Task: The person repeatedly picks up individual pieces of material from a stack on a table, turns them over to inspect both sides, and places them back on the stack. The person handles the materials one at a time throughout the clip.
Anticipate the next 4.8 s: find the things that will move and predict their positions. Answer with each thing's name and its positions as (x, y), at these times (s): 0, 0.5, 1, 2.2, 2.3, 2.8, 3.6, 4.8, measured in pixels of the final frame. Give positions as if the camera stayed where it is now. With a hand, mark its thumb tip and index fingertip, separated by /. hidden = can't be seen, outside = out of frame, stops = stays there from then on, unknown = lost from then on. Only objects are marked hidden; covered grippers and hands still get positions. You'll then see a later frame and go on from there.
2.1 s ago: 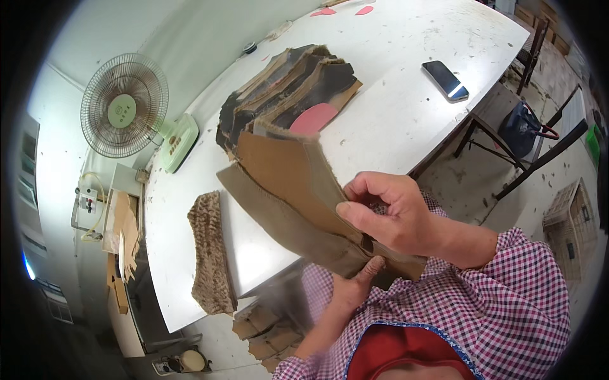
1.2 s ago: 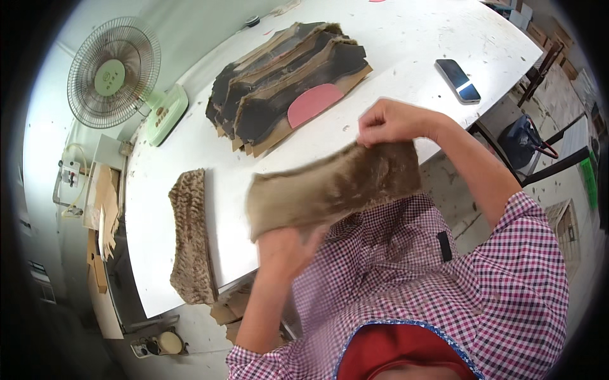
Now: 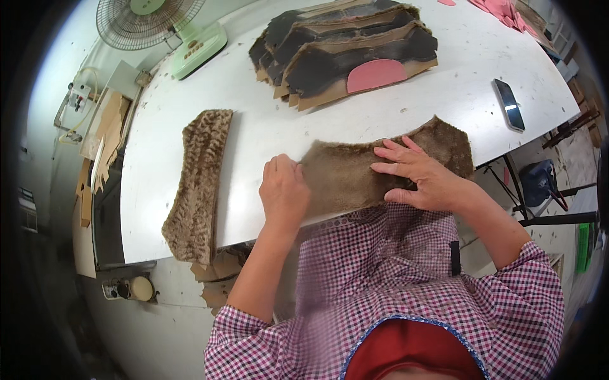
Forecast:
fur-lined brown boot upper: (376, 174) (382, 168) (386, 170) (196, 188) stops
fur-lined brown boot upper: (362, 66) (362, 66) (362, 66) (358, 75) (360, 74) (383, 121) (416, 145) (381, 140)
stack of black and tan boot uppers: (343, 51) (343, 51) (343, 51) (346, 50) (347, 50) (368, 81) (395, 68) (395, 68)
left hand: (296, 168)/(292, 172) (295, 159)/(291, 125) (374, 164)/(374, 140) (278, 62)/(285, 66) (279, 65)/(286, 68) (276, 104)/(262, 97) (406, 148)/(406, 134) (384, 190)/(400, 162)
right hand: (389, 201)/(377, 170) (357, 199)/(359, 152) (424, 152)/(432, 119) (418, 36)/(413, 47) (420, 37)/(414, 48) (455, 82)/(463, 81) (418, 136)/(410, 134) (398, 228)/(403, 197)

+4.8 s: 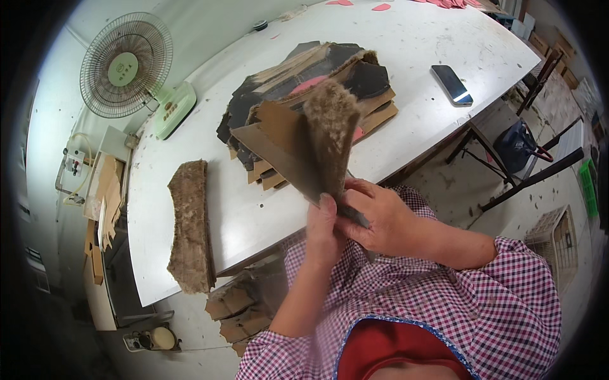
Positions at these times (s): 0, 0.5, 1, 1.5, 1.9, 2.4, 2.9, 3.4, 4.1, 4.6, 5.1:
fur-lined brown boot upper: (314, 157) (335, 199) (338, 201) (341, 209) (315, 203) (318, 202) (318, 208) (328, 208) (330, 228) (306, 219) (313, 227)
left hand: (315, 195)/(335, 170) (297, 222)/(313, 207) (305, 247)/(318, 210) (322, 244)/(332, 207) (314, 245)/(324, 206) (316, 248)/(328, 212) (272, 222)/(289, 191) (271, 216)/(284, 189) (286, 236)/(298, 203) (270, 244)/(282, 204) (279, 246)/(294, 205)
right hand: (341, 223)/(338, 197) (387, 160)/(379, 167) (370, 168)/(363, 165) (341, 189)/(336, 186) (364, 205)/(366, 192) (371, 216)/(374, 204) (372, 214)/(375, 206) (341, 133)/(316, 159) (307, 191)/(301, 192) (344, 219)/(346, 199) (351, 230)/(355, 216)

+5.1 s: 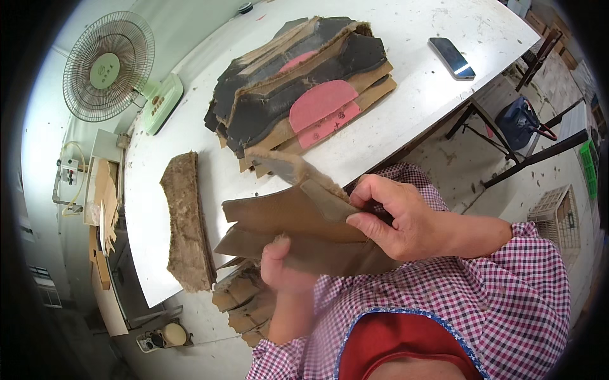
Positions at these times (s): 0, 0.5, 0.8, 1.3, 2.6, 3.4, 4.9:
fur-lined brown boot upper: (309, 223) (319, 224) (320, 224) (306, 156) (306, 180) (276, 195) (265, 185)
left hand: (275, 245)/(288, 198) (295, 238)/(306, 200) (303, 236)/(314, 198) (319, 246)/(333, 202) (348, 265)/(337, 213) (321, 256)/(306, 204) (326, 247)/(307, 208)
right hand: (352, 223)/(356, 207) (350, 218)/(354, 201) (350, 219)/(352, 204) (344, 101)/(341, 112) (328, 178)/(319, 182) (359, 216)/(360, 190) (347, 223)/(352, 208)

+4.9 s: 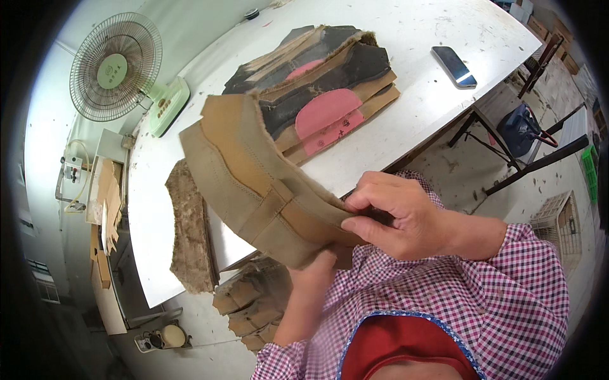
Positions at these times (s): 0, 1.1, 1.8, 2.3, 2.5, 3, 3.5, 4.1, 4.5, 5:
fur-lined brown boot upper: (271, 190) (287, 175) (304, 179) (310, 183) (307, 191) (325, 165) (320, 176) (329, 180) (353, 161) (347, 168)
left hand: (329, 251)/(311, 213) (363, 232)/(349, 213) (376, 240)/(366, 226) (335, 233)/(320, 213) (316, 240)/(302, 212) (332, 207)/(332, 195) (270, 220)/(273, 203) (265, 202)/(261, 204) (280, 192)/(274, 168) (333, 182)/(334, 157)
right hand: (350, 226)/(355, 213) (358, 196)/(352, 189) (340, 163)/(343, 164) (352, 177)/(349, 177) (344, 167)/(340, 173) (424, 123)/(413, 122) (323, 187)/(312, 165) (322, 199)/(312, 168) (312, 210)/(305, 177) (388, 141)/(393, 126)

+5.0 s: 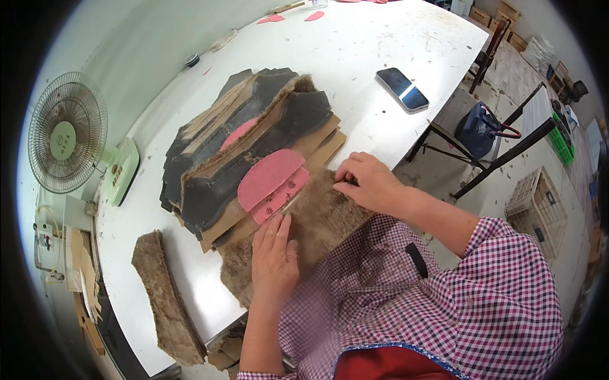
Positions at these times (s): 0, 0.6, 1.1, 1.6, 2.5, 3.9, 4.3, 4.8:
fur-lined brown boot upper: (300, 231) (303, 230) (291, 240) (284, 242) (164, 285) (161, 299) stops
boot upper with striped fur lining: (259, 161) (259, 161) (259, 161) (259, 161) (259, 161) (262, 221) (278, 215) (285, 245)
left hand: (291, 242)/(287, 217) (291, 245)/(291, 219) (307, 235)/(297, 207) (316, 223)/(299, 199) (151, 286)/(149, 294) (263, 246)/(272, 225) (264, 268)/(269, 243) (274, 306)/(276, 256)
right hand: (339, 188)/(342, 171) (344, 179)/(348, 174) (342, 167)/(345, 163) (332, 199)/(320, 172) (341, 173)/(335, 160) (311, 257)/(298, 201) (316, 212)/(310, 209) (295, 225)/(289, 227)

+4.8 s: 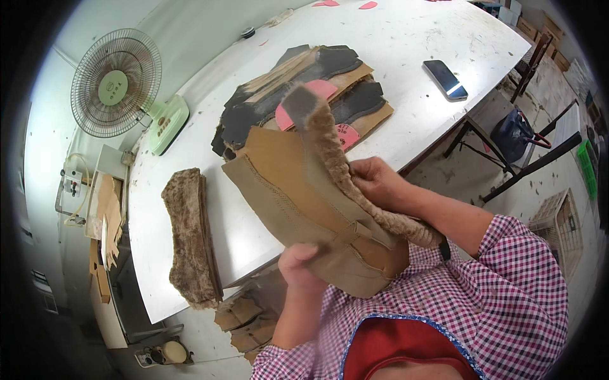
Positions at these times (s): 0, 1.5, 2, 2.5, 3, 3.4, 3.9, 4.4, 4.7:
boot upper with striped fur lining: (324, 204) (319, 218) (318, 209) (316, 205) (317, 218) (329, 220) (334, 236) (306, 231) (307, 240)
left hand: (308, 252)/(317, 205) (315, 252)/(319, 211) (339, 248)/(324, 221) (329, 239)/(320, 215) (264, 233)/(275, 204) (280, 240)/(291, 210) (290, 253)/(303, 219) (269, 251)/(280, 218) (267, 259)/(279, 224)
right hand: (340, 181)/(332, 184) (363, 209)/(365, 204) (359, 196)/(363, 195) (366, 196)/(367, 192) (372, 228)/(371, 223) (337, 160)/(316, 173) (323, 204)/(319, 204) (353, 229)/(352, 209) (353, 246)/(352, 226)

